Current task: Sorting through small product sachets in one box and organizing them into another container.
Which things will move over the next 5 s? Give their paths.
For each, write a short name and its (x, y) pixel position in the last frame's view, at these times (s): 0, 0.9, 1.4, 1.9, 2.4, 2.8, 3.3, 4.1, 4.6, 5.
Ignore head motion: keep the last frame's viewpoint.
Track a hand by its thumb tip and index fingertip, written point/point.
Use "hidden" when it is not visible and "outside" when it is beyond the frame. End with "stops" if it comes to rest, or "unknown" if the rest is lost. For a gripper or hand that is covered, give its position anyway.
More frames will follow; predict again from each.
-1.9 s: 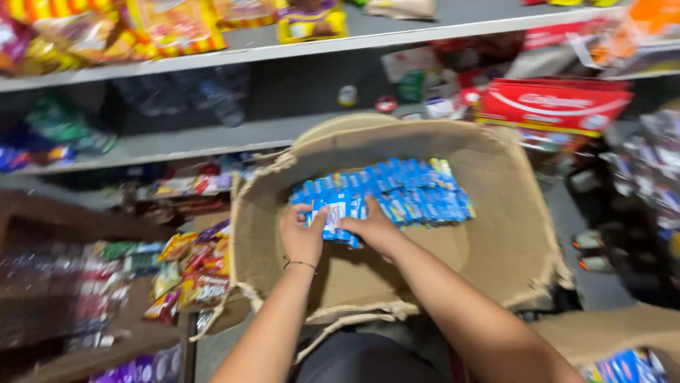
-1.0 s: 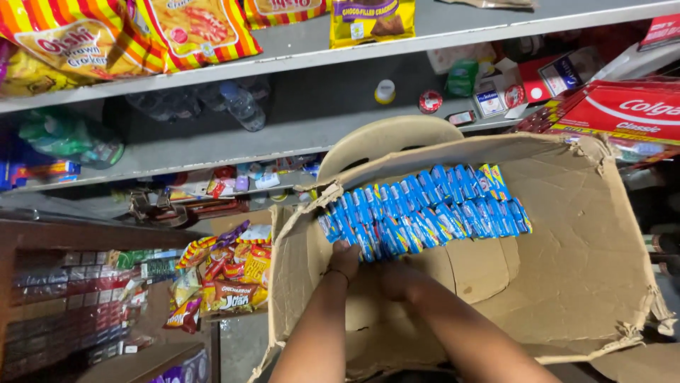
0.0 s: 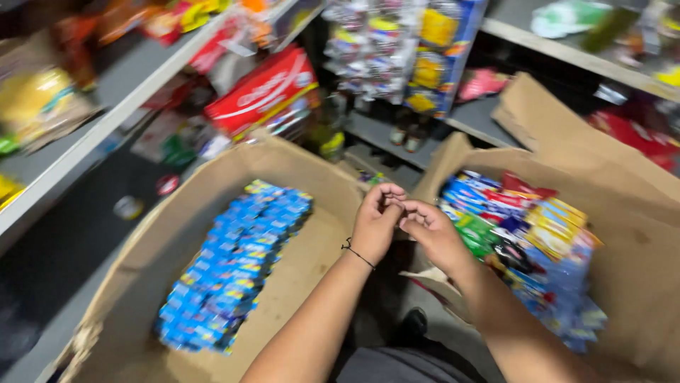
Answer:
yellow Energen sachet strip: (555, 227) (555, 227) (555, 227) (562, 226) (542, 238) (563, 244) (580, 231) (620, 239) (611, 234) (650, 224)
blue Bear Brand sachet bundle: hidden (517, 284) (518, 270) (507, 277) stops
left hand: (398, 206)/(399, 192) (525, 261)/(524, 259) (532, 268)/(535, 240) (531, 244)/(531, 227) (549, 223)/(545, 216) (573, 222)/(569, 216) (570, 212)/(568, 217) (609, 205)/(623, 205) (637, 207)/(632, 190) (591, 240)/(601, 229)
right hand: (402, 224)/(393, 209) (535, 291)/(548, 287) (549, 258)/(547, 261) (574, 236)/(576, 233) (571, 244)/(570, 242) (581, 256)/(602, 248) (619, 239)/(641, 229) outside (663, 226)/outside outside

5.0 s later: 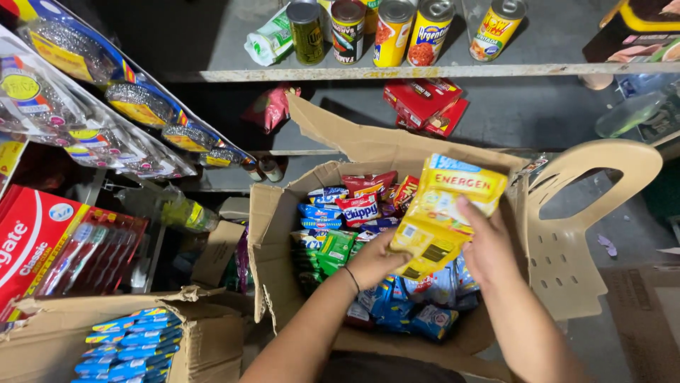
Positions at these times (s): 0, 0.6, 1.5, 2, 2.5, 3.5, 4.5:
yellow Energen sachet strip: (446, 211) (421, 237) outside outside outside outside outside
blue Bear Brand sachet bundle: (389, 302) (389, 302) hidden hidden hidden hidden (364, 312)
left hand: (410, 256)/(415, 237) (417, 244)/(391, 193) outside outside outside outside (345, 285)/(347, 277)
right hand: (458, 203)/(461, 186) (432, 234)/(443, 216) outside outside outside outside (357, 311)/(370, 315)

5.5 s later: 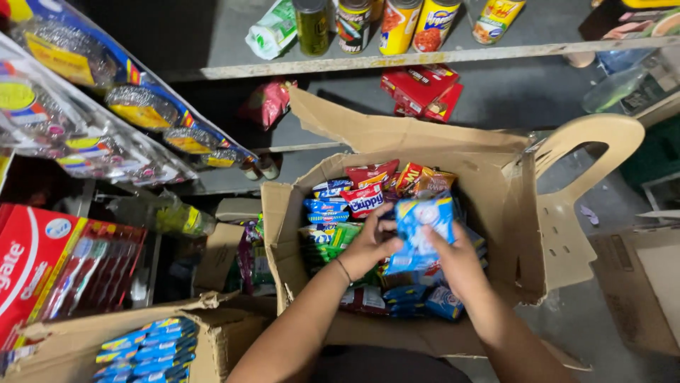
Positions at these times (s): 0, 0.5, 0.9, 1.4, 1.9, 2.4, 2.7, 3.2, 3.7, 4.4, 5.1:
blue Bear Brand sachet bundle: (422, 234) (440, 219) (413, 230) (313, 287) (141, 371) (199, 350) (199, 336) (193, 329) (187, 338) (157, 353) (157, 353)
blue Bear Brand sachet bundle: (406, 300) (406, 300) (406, 300) (406, 300) (406, 300) (406, 300) (406, 300) (406, 300) (406, 300) (406, 300) (382, 306)
left hand: (402, 241)/(396, 216) (392, 206)/(411, 214) (403, 233)/(398, 213) (304, 308)/(269, 253) outside (202, 363)/(209, 360) (201, 344)/(194, 335) (198, 348)/(192, 340) (178, 356)/(178, 344) (349, 278)/(352, 270) (368, 296)/(369, 288)
right hand: (428, 231)/(426, 222) (459, 212)/(448, 204) (429, 228)/(433, 202) (322, 294)/(302, 263) outside/(108, 378) (187, 374)/(188, 359) (197, 328)/(205, 326) (189, 316)/(179, 330) (164, 308)/(163, 317) (371, 287)/(368, 284) (381, 315)/(377, 303)

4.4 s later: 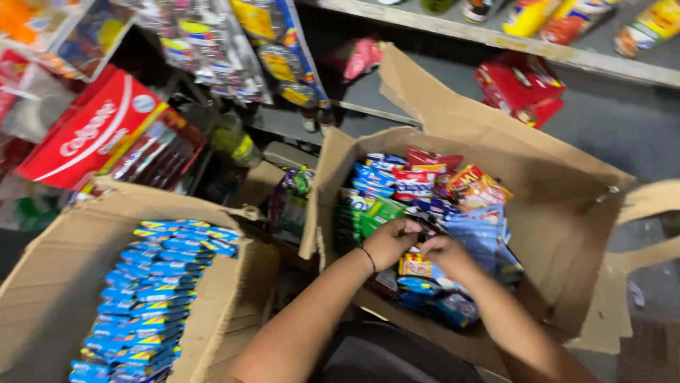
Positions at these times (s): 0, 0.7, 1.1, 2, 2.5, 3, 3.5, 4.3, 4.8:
blue Bear Brand sachet bundle: (419, 292) (404, 283) (413, 251) (460, 239) (484, 212) (457, 233) (495, 203) (258, 252) (205, 299)
left hand: (416, 235)/(420, 230) (419, 262)/(422, 255) (418, 262)/(422, 236) (445, 202)/(452, 206) (462, 250)/(465, 224) (447, 193)/(468, 198) (426, 199)/(440, 216) (234, 306)/(206, 241) (196, 337)/(150, 306)
right hand: (424, 255)/(421, 251) (420, 286)/(418, 274) (445, 252)/(445, 247) (510, 202)/(504, 199) (534, 191)/(528, 179) (492, 211)/(494, 200) (516, 199)/(519, 178) (255, 266)/(251, 205) (150, 275)/(176, 293)

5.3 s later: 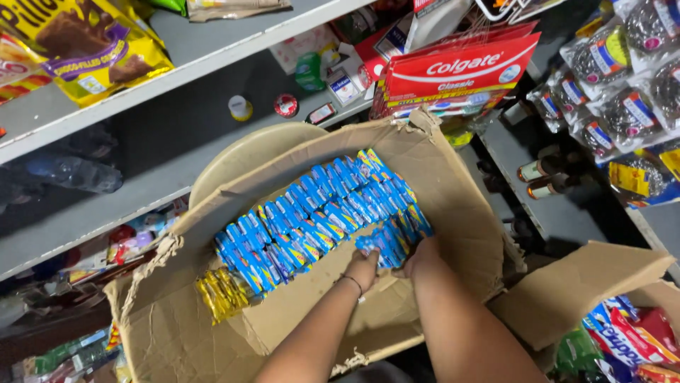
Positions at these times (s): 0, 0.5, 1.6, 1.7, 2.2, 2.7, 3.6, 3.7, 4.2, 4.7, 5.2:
blue Bear Brand sachet bundle: (387, 245) (399, 235) (375, 233) stops
blue Bear Brand sachet bundle: hidden hidden outside outside outside outside outside outside (449, 271) (332, 269) (344, 257)
left hand: (379, 249)/(368, 253) (393, 249)/(379, 235) outside outside outside outside outside/(631, 342) outside/(611, 317) (425, 236)/(409, 204) (325, 265)/(326, 271) (354, 268)/(325, 248)
right hand: (423, 224)/(399, 226) (451, 207)/(424, 210) outside outside outside outside outside/(668, 382) outside/(657, 364) (440, 281)/(469, 226) (335, 273)/(342, 235) (368, 276)/(371, 277)

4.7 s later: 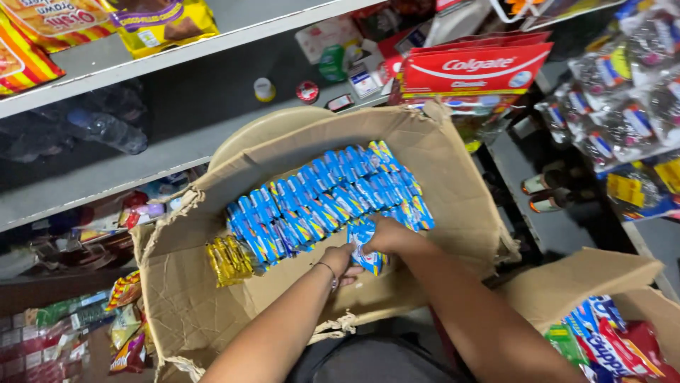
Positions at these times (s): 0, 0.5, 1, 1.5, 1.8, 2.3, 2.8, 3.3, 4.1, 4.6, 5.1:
blue Bear Brand sachet bundle: (365, 245) (376, 237) (385, 229) (392, 228) (392, 228) (392, 228) hidden hidden hidden hidden hidden
left hand: (356, 243)/(354, 250) (382, 250)/(353, 229) (387, 238)/(363, 226) (501, 210)/(503, 198) (621, 310)/(625, 306) outside/(589, 382) outside/(642, 372) outside outside outside outside
right hand: (367, 250)/(374, 216) (396, 257)/(399, 259) (388, 259)/(387, 257) (590, 263)/(573, 237) outside outside outside outside outside outside outside

